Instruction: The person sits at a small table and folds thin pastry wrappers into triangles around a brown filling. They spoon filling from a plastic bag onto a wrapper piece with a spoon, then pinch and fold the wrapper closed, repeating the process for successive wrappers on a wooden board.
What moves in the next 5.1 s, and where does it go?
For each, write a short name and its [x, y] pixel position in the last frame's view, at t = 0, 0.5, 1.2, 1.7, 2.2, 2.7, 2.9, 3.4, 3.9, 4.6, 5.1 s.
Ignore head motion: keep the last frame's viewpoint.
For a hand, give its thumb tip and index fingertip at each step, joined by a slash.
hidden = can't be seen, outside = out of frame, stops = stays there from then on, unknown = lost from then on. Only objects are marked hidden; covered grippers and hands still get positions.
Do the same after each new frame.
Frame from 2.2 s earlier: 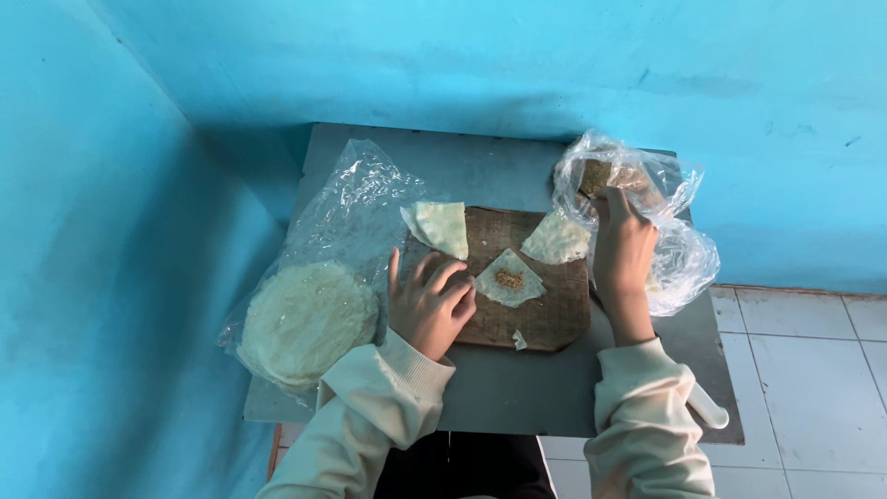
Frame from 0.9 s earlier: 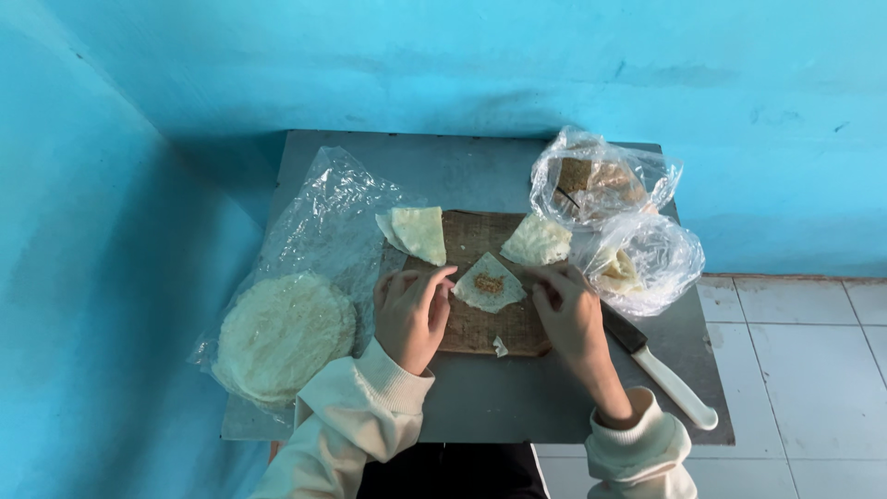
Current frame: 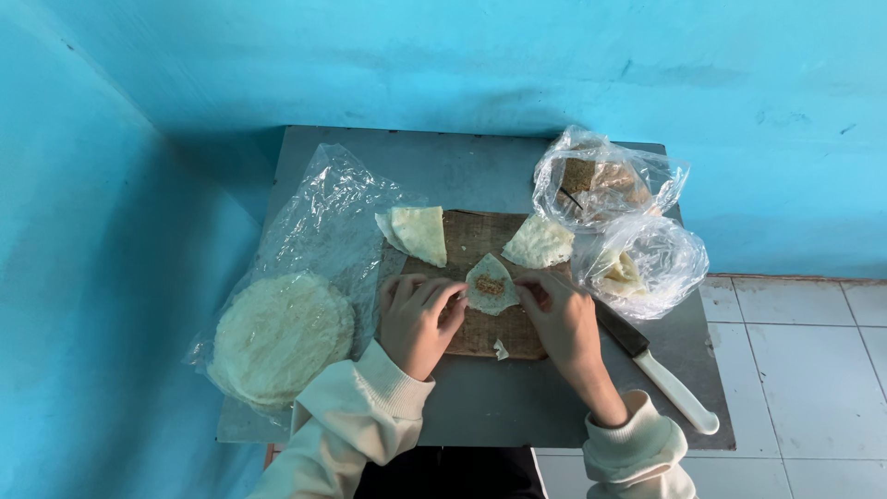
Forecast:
left hand: [462, 300]/[460, 288] [459, 295]/[460, 267] [464, 296]/[450, 259] [468, 292]/[466, 253] [487, 295]/[497, 257] [478, 295]/[489, 256] [473, 297]/[489, 256] [484, 297]/[514, 267] [476, 292]/[516, 272] [473, 314]/[491, 287] [484, 296]/[489, 267]
right hand: [519, 289]/[521, 277] [518, 292]/[521, 268] [522, 303]/[530, 269] [507, 295]/[513, 260] [504, 295]/[508, 261] [500, 291]/[502, 262] [504, 288]/[505, 260] [521, 286]/[529, 258] [521, 285]/[527, 262] [500, 315]/[496, 293] [499, 301]/[497, 281]

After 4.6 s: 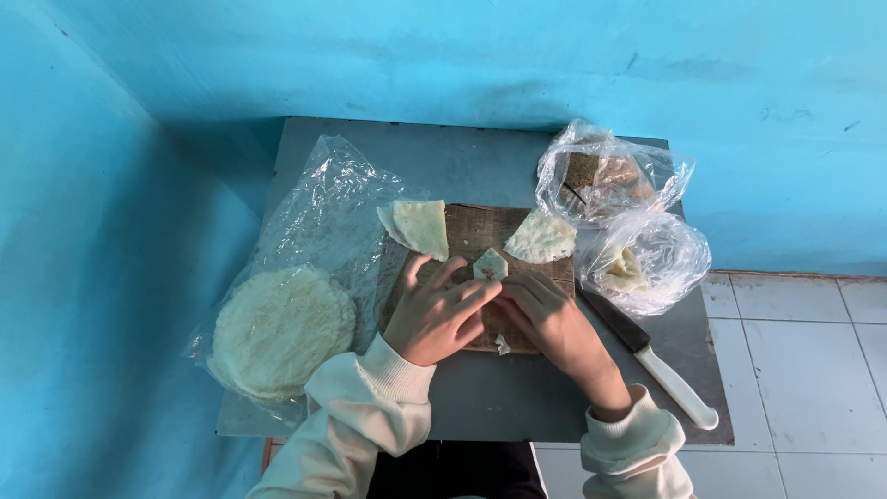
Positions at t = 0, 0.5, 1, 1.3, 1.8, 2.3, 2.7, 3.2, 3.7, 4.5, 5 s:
left hand: [476, 311]/[495, 283] [487, 292]/[493, 263] [481, 306]/[479, 293] [474, 300]/[479, 291] [469, 295]/[478, 281] [482, 295]/[475, 286] [479, 290]/[476, 280] [481, 288]/[477, 280] [475, 282]/[478, 271] [476, 286]/[477, 278] [478, 278]/[473, 273]
right hand: [503, 312]/[500, 290] [503, 297]/[501, 278] [513, 306]/[513, 287] [507, 307]/[503, 290] [505, 294]/[502, 279] [505, 305]/[503, 285] [503, 295]/[501, 279] [503, 290]/[504, 275] [512, 289]/[506, 270] [508, 292]/[503, 276] [507, 282]/[503, 269]

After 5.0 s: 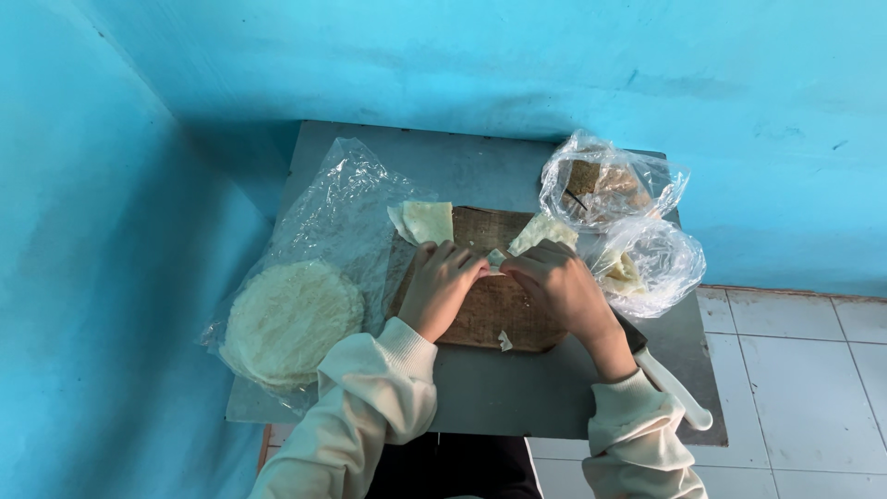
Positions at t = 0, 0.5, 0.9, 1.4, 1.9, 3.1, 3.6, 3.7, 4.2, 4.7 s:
left hand: [484, 273]/[479, 269] [487, 275]/[480, 267] [485, 269]/[484, 263] [485, 268]/[486, 259] [487, 268]/[485, 259] [493, 263]/[490, 256] [474, 263]/[495, 249] [473, 263]/[497, 249] [481, 261]/[493, 251] [489, 256]/[490, 245]

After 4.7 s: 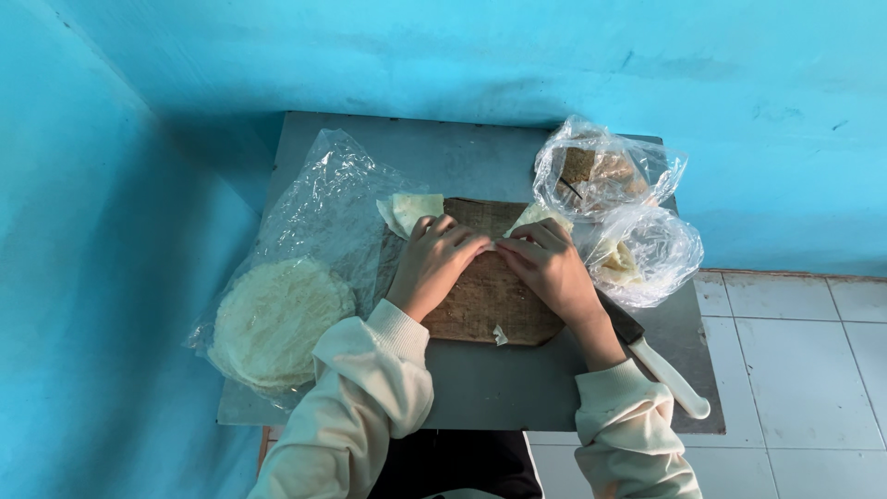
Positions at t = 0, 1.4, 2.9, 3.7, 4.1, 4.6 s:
thin pastry wrapper with brown filling: [492, 244] [486, 234] outside hidden hidden hidden
left hand: [482, 251]/[483, 239] [473, 244]/[474, 229] [448, 227]/[458, 217] [452, 226]/[462, 220] [455, 228]/[465, 222] [475, 241]/[475, 225]
right hand: [505, 254]/[504, 241] [510, 249]/[498, 227] outside [525, 370]/[526, 370] [523, 378]/[527, 377] [598, 404]/[609, 406]

